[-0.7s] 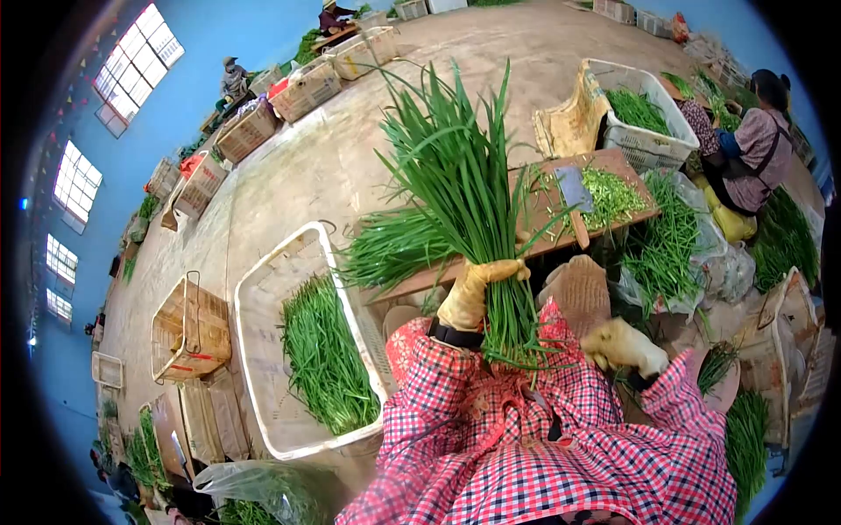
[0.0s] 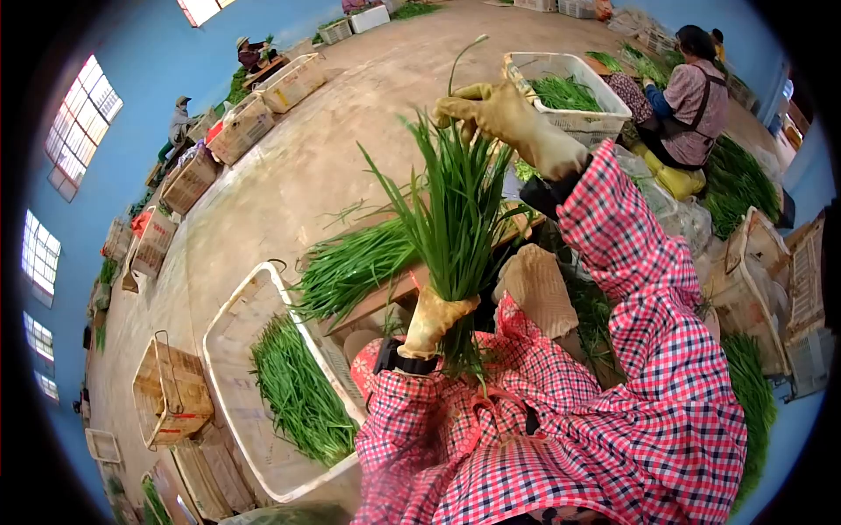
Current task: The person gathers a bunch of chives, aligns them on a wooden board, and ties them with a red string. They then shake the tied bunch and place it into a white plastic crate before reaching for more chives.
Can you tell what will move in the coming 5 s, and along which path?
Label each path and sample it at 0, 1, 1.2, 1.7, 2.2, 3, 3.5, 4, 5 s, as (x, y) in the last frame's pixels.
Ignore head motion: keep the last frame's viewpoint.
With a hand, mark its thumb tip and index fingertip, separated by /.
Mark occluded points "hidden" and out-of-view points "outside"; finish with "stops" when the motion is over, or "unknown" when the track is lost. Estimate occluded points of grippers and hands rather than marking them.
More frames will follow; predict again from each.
bunch of green chives: (453, 243) (434, 248) (432, 251) (477, 253) (486, 252) (472, 250) (478, 244) (496, 256) (492, 264)
single chive flower stalk: (451, 112) (500, 202) (507, 214) (538, 191) (582, 216) (586, 260) hidden hidden hidden
left hand: (476, 298)/(472, 279) (464, 286)/(462, 272) (464, 285)/(463, 275) (496, 314)/(498, 301) (508, 310)/(508, 298) (493, 303)/(497, 291) (499, 306)/(503, 284) (508, 316)/(515, 294) (508, 324)/(508, 297)
right hand: (446, 99)/(442, 103) (527, 161)/(501, 167) (517, 182)/(494, 189) (549, 156)/(530, 161) (594, 174)/(578, 182) (628, 174)/(610, 172) (575, 167)/(557, 169) (607, 180)/(592, 183) (558, 170)/(544, 172)

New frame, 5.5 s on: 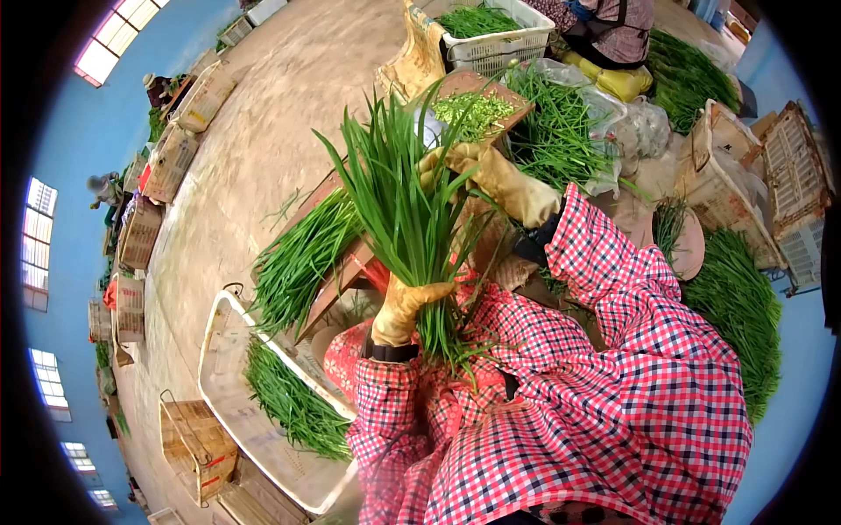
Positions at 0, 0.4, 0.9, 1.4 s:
right hand: (448, 146)/(426, 165) (490, 105)/(479, 127) (572, 77)/(548, 81) (442, 116)/(435, 138)

